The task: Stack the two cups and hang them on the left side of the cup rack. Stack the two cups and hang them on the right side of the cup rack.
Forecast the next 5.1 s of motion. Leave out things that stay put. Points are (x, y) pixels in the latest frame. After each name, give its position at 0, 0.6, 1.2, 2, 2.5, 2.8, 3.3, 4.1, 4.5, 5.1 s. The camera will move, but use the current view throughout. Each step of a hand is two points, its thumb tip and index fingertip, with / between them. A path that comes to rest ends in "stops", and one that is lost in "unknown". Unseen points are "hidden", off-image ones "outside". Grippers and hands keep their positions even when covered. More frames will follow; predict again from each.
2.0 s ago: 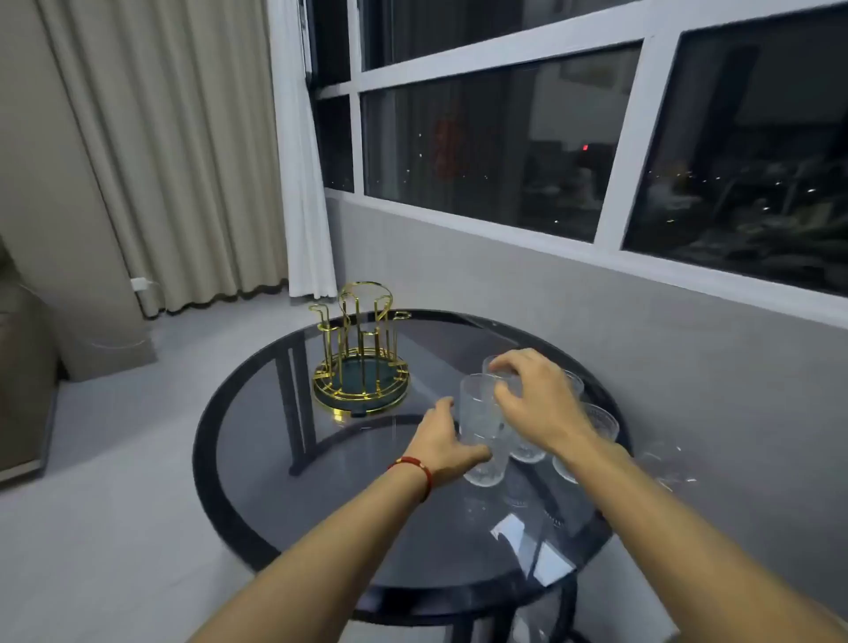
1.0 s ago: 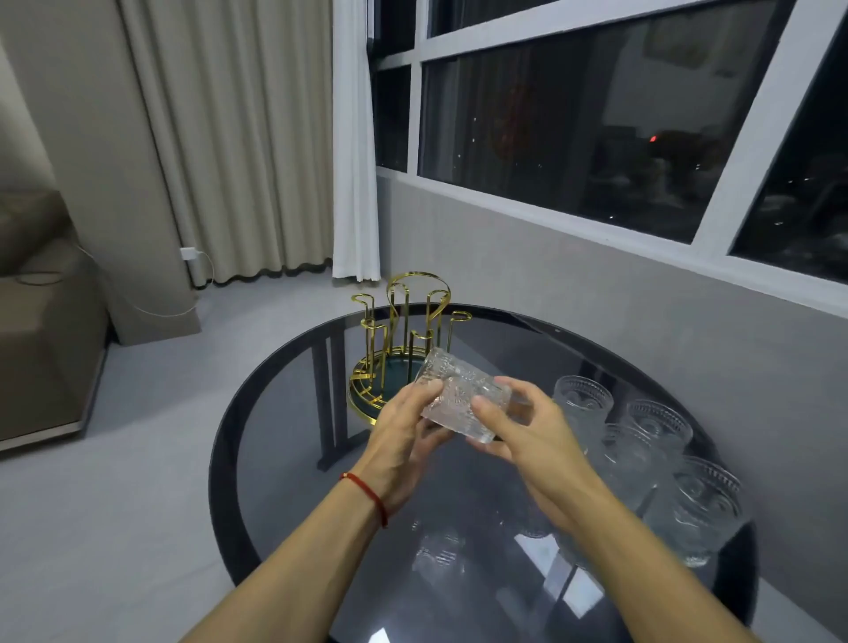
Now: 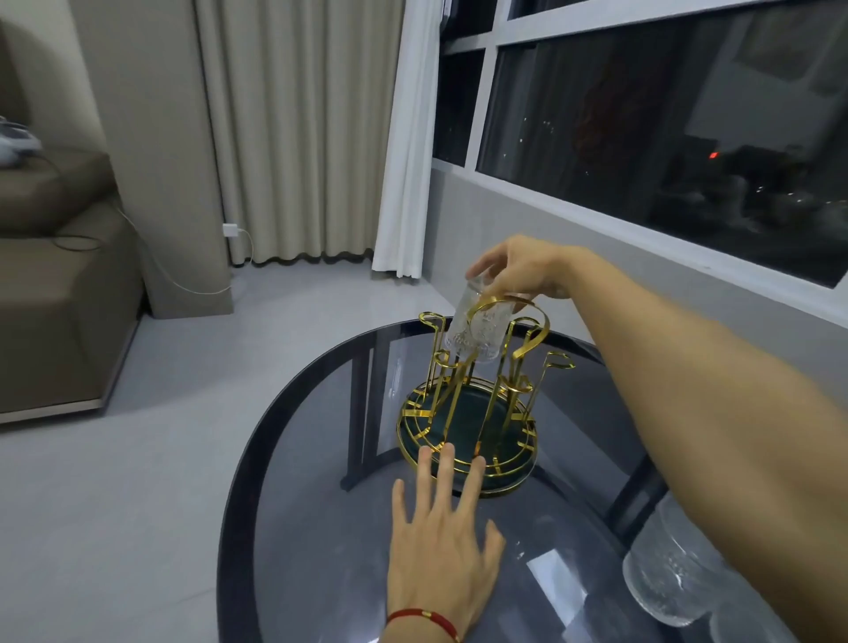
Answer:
clear textured glass cup: (480, 318) (473, 333) (466, 334) stops
clear textured glass cup: (673, 566) (673, 566) (673, 566) (662, 569) (591, 522) (598, 503) (628, 324) (524, 332) (514, 344) (517, 349)
left hand: (498, 519)/(481, 448) (496, 524)/(483, 452) (546, 546)/(536, 460) (740, 627)/(644, 515) (628, 543)/(559, 466) (562, 496)/(548, 468) (496, 523)/(480, 454) (493, 524)/(483, 455) (494, 523)/(483, 455) (497, 529)/(491, 462)
right hand: (478, 307)/(467, 282) (477, 290)/(464, 290) (785, 466)/(738, 439) (828, 602)/(792, 577) (647, 533)/(630, 517) (648, 495)/(640, 486) (645, 303)/(691, 289) (541, 331)/(540, 292) (531, 355)/(508, 306) (668, 391)/(659, 354)

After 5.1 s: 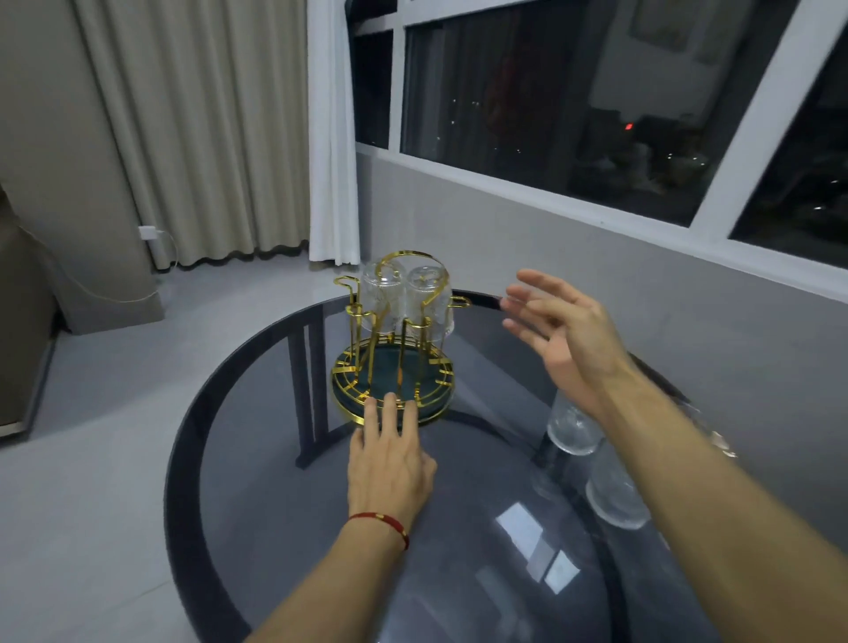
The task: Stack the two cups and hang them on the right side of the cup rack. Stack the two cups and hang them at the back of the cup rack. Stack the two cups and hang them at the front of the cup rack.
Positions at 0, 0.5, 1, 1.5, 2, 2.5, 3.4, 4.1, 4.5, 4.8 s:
clear textured glass cup: (617, 488) (617, 488) (627, 472) (496, 437) (467, 394) (341, 230) (343, 304) stops
left hand: (418, 449)/(409, 396) (622, 540)/(596, 446) (669, 501)/(608, 411) (533, 434)/(471, 396) (388, 405)/(378, 381) (400, 444)/(379, 391) (393, 450)/(381, 395) (396, 449)/(389, 393) (510, 481)/(510, 416) (619, 515)/(591, 447)
right hand: (526, 306)/(518, 279) (734, 436)/(723, 407) (714, 453)/(704, 432) (560, 431)/(549, 406) (479, 387)/(493, 362) (332, 211)/(350, 169) (334, 291)/(333, 259) (461, 421)/(431, 394) (618, 448)/(603, 413) (697, 510)/(766, 461)

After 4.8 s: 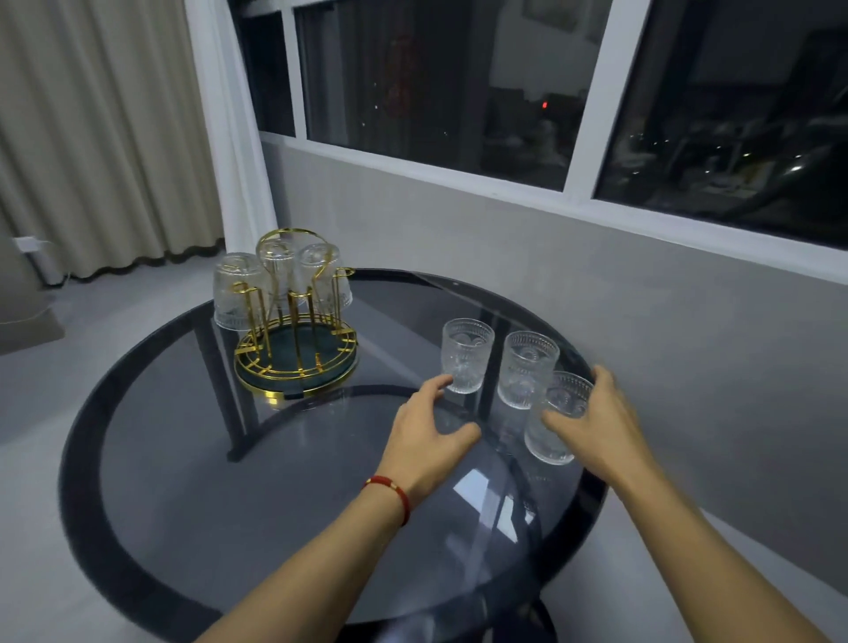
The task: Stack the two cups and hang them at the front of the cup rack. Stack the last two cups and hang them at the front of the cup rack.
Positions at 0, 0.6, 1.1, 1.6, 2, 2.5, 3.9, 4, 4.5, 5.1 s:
clear textured glass cup: (558, 418) (492, 439) (383, 380) (391, 319) (358, 260) (333, 294) stops
clear textured glass cup: (526, 370) (526, 370) (526, 370) (526, 370) (526, 370) (526, 370) (525, 372) (525, 376) (413, 372) (311, 295)
left hand: (476, 426)/(457, 377) (526, 460)/(474, 380) (384, 366)/(353, 357) (320, 393)/(302, 361) (322, 399)/(304, 363) (320, 402)/(304, 363) (420, 423)/(400, 377) (422, 422)/(402, 378) (426, 377)/(393, 330) (242, 339)/(265, 344)
right hand: (543, 414)/(596, 369) (484, 475)/(492, 412) (410, 371)/(390, 375) (401, 306)/(424, 290) (360, 239)/(391, 220) (317, 289)/(337, 251) (500, 383)/(557, 354) (496, 385)/(543, 370) (396, 413)/(409, 347) (319, 286)/(340, 260)

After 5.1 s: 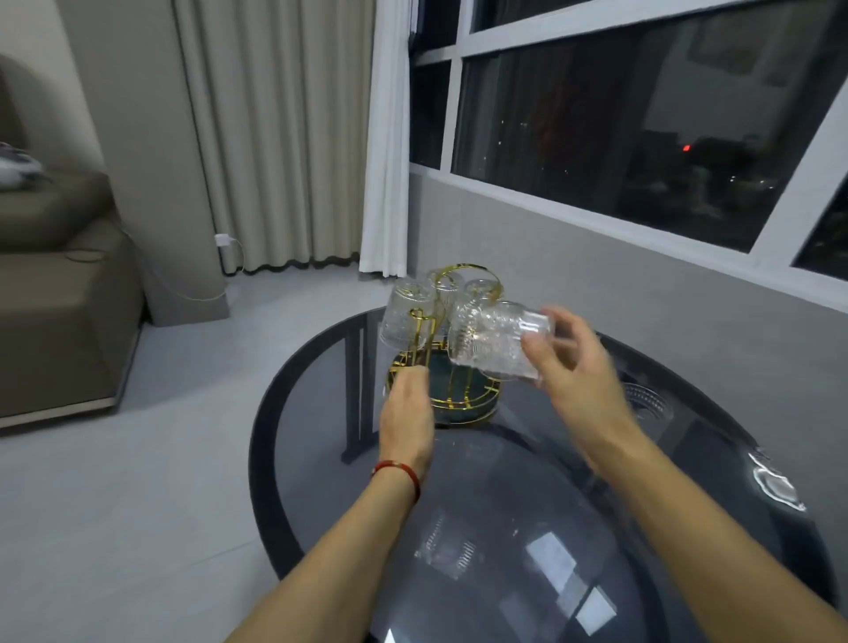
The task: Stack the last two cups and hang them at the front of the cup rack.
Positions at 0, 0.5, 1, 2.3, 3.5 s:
clear textured glass cup: (501, 338) (423, 315) (416, 346) stops
clear textured glass cup: (644, 410) (644, 410) (644, 410) (558, 446) (475, 335)
left hand: (420, 365)/(433, 373) (449, 444)/(444, 398) (448, 444)/(446, 399) (544, 448)/(503, 399) (441, 450)/(424, 411)
right hand: (521, 333)/(534, 308) (415, 300)/(429, 266) (412, 320)/(419, 300) (536, 486)/(559, 425) (469, 323)/(492, 277)

